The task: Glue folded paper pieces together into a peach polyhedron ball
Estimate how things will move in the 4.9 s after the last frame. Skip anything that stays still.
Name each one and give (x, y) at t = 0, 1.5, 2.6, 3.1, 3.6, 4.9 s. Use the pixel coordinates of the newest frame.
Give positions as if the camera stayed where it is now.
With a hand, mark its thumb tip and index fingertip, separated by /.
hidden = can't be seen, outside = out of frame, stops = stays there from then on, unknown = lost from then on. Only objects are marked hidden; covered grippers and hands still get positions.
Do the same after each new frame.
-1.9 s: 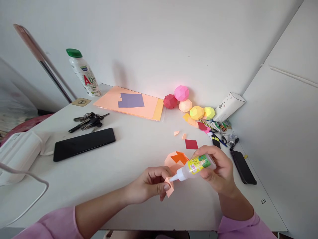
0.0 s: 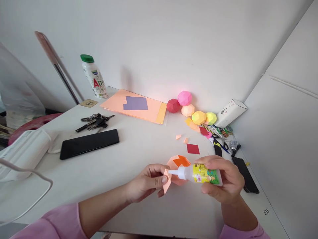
glue bottle with yellow-green label: (200, 175) (191, 161) (195, 165) (194, 163) (200, 145) hidden
folded peach paper piece: (166, 181) (163, 167) (161, 166) (162, 167) (165, 167) (169, 170)
left hand: (169, 178)/(164, 187) (165, 164)/(160, 171) (162, 163)/(159, 171) (163, 166)/(158, 174) (165, 170)/(166, 172) (169, 172)/(162, 184)
right hand: (203, 189)/(206, 166) (191, 168)/(196, 159) (196, 170)/(200, 161) (195, 169)/(200, 160) (198, 148)/(209, 149) (197, 150)/(197, 149)

